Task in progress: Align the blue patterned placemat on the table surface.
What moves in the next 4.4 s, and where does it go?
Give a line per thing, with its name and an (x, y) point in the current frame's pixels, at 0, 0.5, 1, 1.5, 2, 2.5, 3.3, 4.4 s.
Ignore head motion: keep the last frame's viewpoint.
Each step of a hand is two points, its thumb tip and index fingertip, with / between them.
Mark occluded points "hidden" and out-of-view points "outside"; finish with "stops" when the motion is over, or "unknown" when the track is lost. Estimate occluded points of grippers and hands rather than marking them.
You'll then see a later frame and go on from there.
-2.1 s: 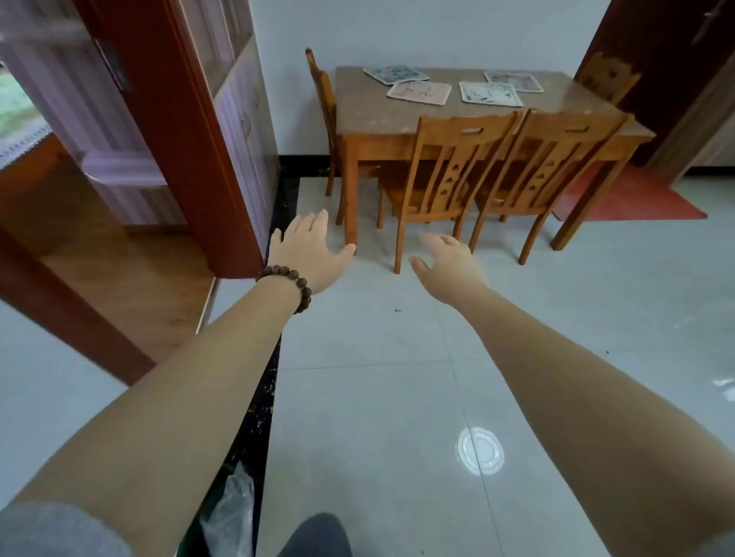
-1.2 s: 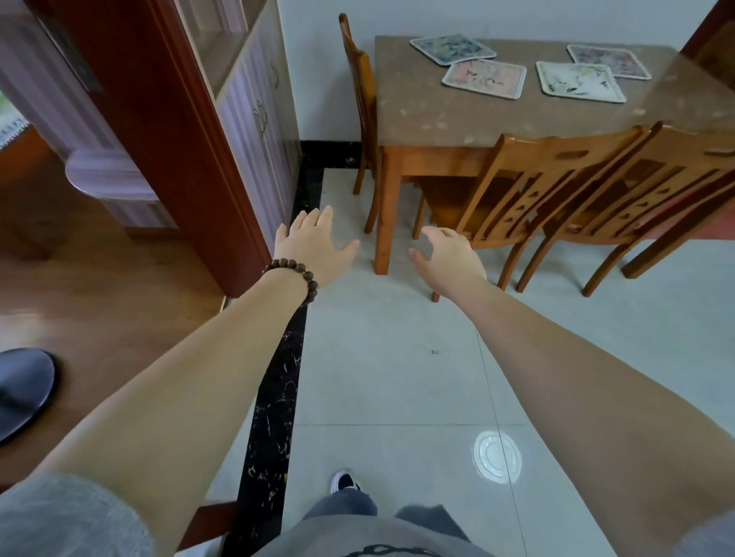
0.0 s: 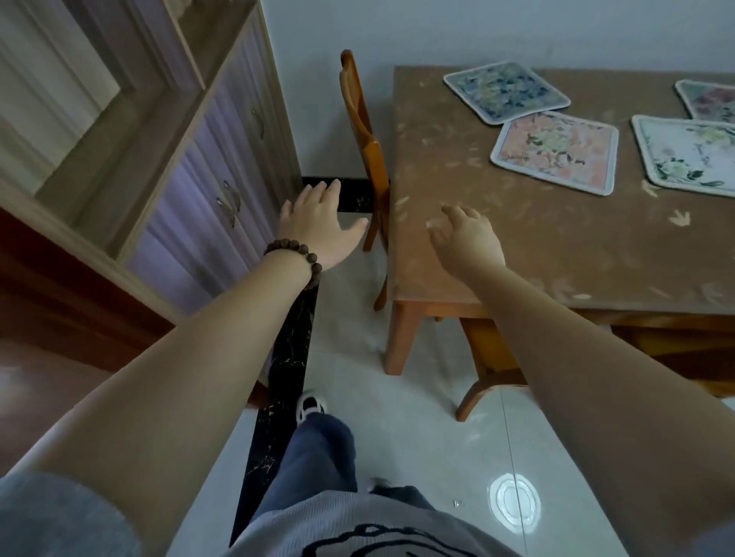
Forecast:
blue patterned placemat: (505, 92) (505, 92) (505, 92) (505, 92) (505, 92) (505, 92) (502, 91) (470, 103)
left hand: (363, 215)/(333, 175) (379, 102)/(366, 75) (417, 76)/(418, 56) (452, 76)/(457, 55) (453, 68)/(461, 51) (451, 71)/(463, 56) (466, 101)/(479, 89) (434, 107)/(445, 110)
right hand: (435, 224)/(445, 205) (430, 134)/(445, 126) (457, 102)/(474, 101) (485, 100)/(503, 99) (484, 85)/(497, 88) (475, 89)/(492, 89) (475, 109)/(494, 107) (453, 129)/(459, 122)

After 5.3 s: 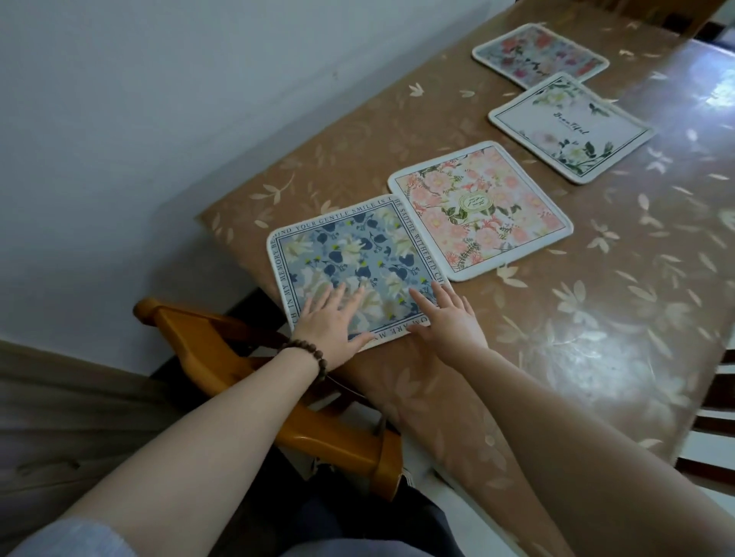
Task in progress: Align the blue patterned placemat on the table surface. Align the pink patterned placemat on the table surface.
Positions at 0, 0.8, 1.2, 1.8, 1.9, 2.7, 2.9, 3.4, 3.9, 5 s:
blue patterned placemat: (358, 272) (360, 279) (359, 280) (392, 287) (394, 289) (379, 285) stops
left hand: (374, 330)/(361, 282) (320, 266)/(333, 223) (315, 273)/(332, 233) (326, 309)/(341, 263) (326, 311)/(340, 263) (308, 320)/(331, 263) (300, 322)/(325, 262) (292, 319)/(317, 261) (320, 298)/(330, 254) (638, 441)/(614, 375)
right hand: (407, 320)/(411, 285) (376, 309)/(421, 289) (369, 309)/(415, 293) (413, 296)/(451, 274) (415, 300)/(450, 276) (362, 335)/(414, 315) (344, 357)/(412, 325) (344, 369)/(398, 326) (369, 336)/(422, 322) outside

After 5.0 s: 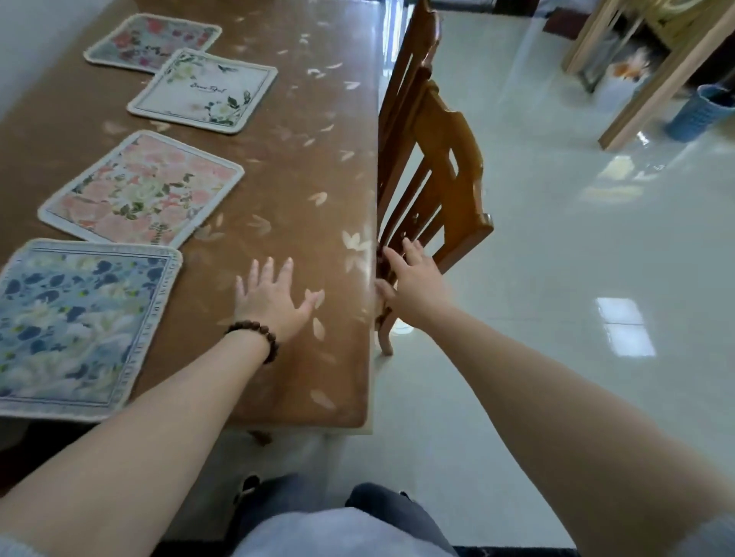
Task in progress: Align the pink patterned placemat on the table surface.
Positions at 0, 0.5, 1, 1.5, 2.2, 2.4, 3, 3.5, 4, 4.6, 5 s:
pink floral placemat: (144, 191) (144, 191) (144, 191) (144, 191) (144, 191) (144, 191) (148, 190) (152, 189) (212, 195) (286, 199) (289, 197)
left hand: (316, 290)/(287, 257) (345, 230)/(307, 206) (338, 176)/(297, 167) (297, 184)/(249, 186) (289, 167)/(248, 179) (269, 171)/(228, 182) (237, 186)/(200, 185) (212, 199)/(193, 194) (274, 182)/(257, 181) (342, 169)/(326, 173) (355, 180)/(311, 186)
right hand: (376, 273)/(387, 242) (399, 199)/(397, 172) (376, 137)/(366, 120) (315, 140)/(295, 126) (284, 142)/(262, 140) (262, 151)/(239, 148) (236, 180)/(208, 172) (237, 164)/(230, 163) (281, 155)/(271, 160) (344, 157)/(329, 161) (355, 175)/(322, 157)

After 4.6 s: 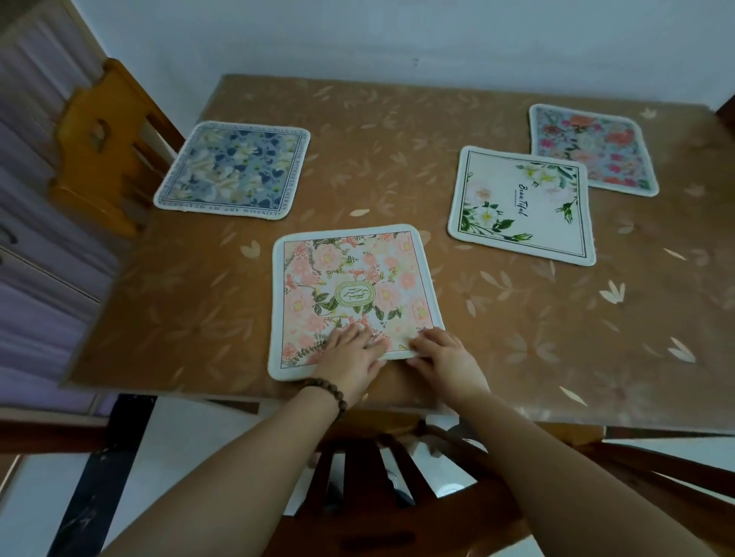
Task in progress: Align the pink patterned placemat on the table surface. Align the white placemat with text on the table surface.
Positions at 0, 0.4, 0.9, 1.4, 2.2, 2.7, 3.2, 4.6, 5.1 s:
pink floral placemat: (354, 295) (355, 297) (357, 302) (357, 303) (347, 308) (362, 310) (363, 314) stops
left hand: (382, 354)/(387, 337) (360, 372)/(353, 317) (316, 311)/(314, 253) (317, 298)/(311, 248) (305, 378)/(278, 316) (327, 394)/(290, 334) (318, 399)/(292, 346) (314, 375)/(288, 335) (396, 361)/(378, 311)
right hand: (409, 357)/(409, 340) (382, 375)/(405, 328) (360, 378)/(405, 332) (364, 379)/(403, 332) (425, 335)/(428, 299) (394, 407)/(428, 330) (405, 411)/(422, 340) (421, 379)/(453, 342) (479, 370)/(513, 336)

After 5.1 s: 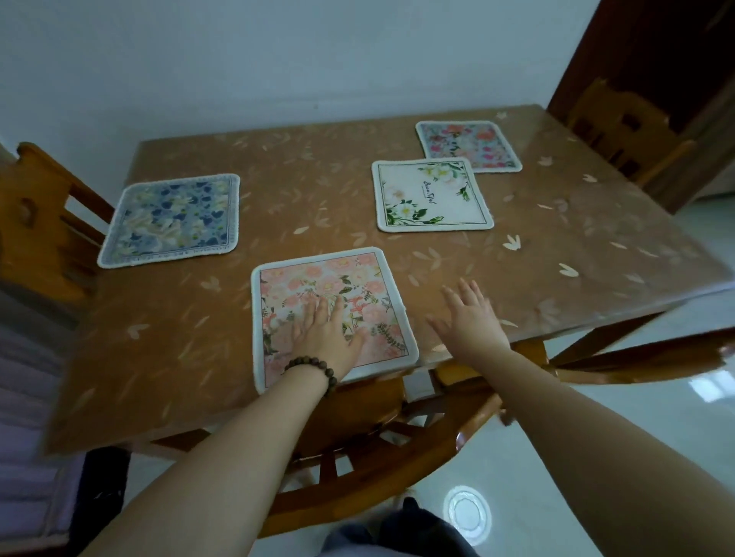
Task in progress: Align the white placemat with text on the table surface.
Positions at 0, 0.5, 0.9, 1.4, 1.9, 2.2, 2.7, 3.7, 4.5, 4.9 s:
white placemat with text and flowers: (431, 193) (431, 193) (431, 193) (431, 193) (431, 193) (431, 193) (430, 191) (460, 216) (506, 255) (510, 256)
left hand: (364, 324)/(339, 293) (486, 314)/(455, 278) (577, 305)/(534, 270) (603, 286)/(554, 259) (527, 252)/(487, 235) (497, 225)/(461, 211) (466, 230)/(437, 210) (480, 249)/(471, 236) (545, 291)/(528, 280) (522, 280)/(485, 255)
right hand: (427, 310)/(445, 280) (579, 319)/(601, 299) (666, 309)/(676, 288) (667, 281)/(660, 259) (581, 239)/(573, 221) (535, 221)/(531, 210) (464, 229)/(456, 210) (515, 244)/(494, 237) (574, 282)/(552, 273) (554, 296)/(570, 249)

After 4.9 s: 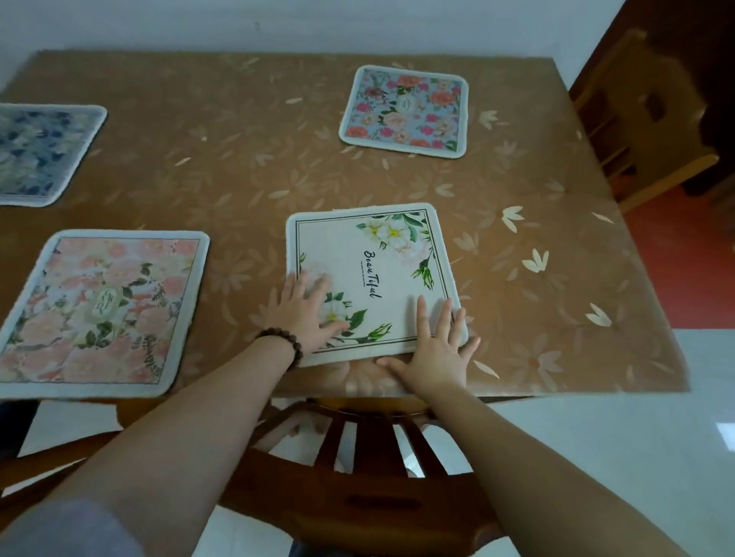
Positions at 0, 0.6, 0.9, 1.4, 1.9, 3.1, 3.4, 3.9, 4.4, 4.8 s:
white placemat with text and flowers: (371, 279) (372, 275) (370, 270) (370, 269) (387, 282) (382, 310) (382, 311) (386, 315) (396, 329) (396, 329)
left hand: (349, 320)/(326, 275) (343, 250)/(332, 212) (333, 256)/(320, 219) (322, 298)/(296, 263) (347, 342)/(314, 301) (329, 394)/(312, 343) (319, 386)/(311, 345) (338, 376)/(311, 329) (426, 307)/(392, 257) (465, 335)/(436, 283)
right hand: (378, 354)/(426, 295) (377, 344)/(437, 297) (399, 335)/(440, 278) (452, 301)/(451, 275) (421, 345)/(453, 302) (424, 396)/(454, 333) (437, 392)/(461, 336) (443, 368)/(468, 324) (528, 297)/(553, 259) (564, 346)/(584, 307)

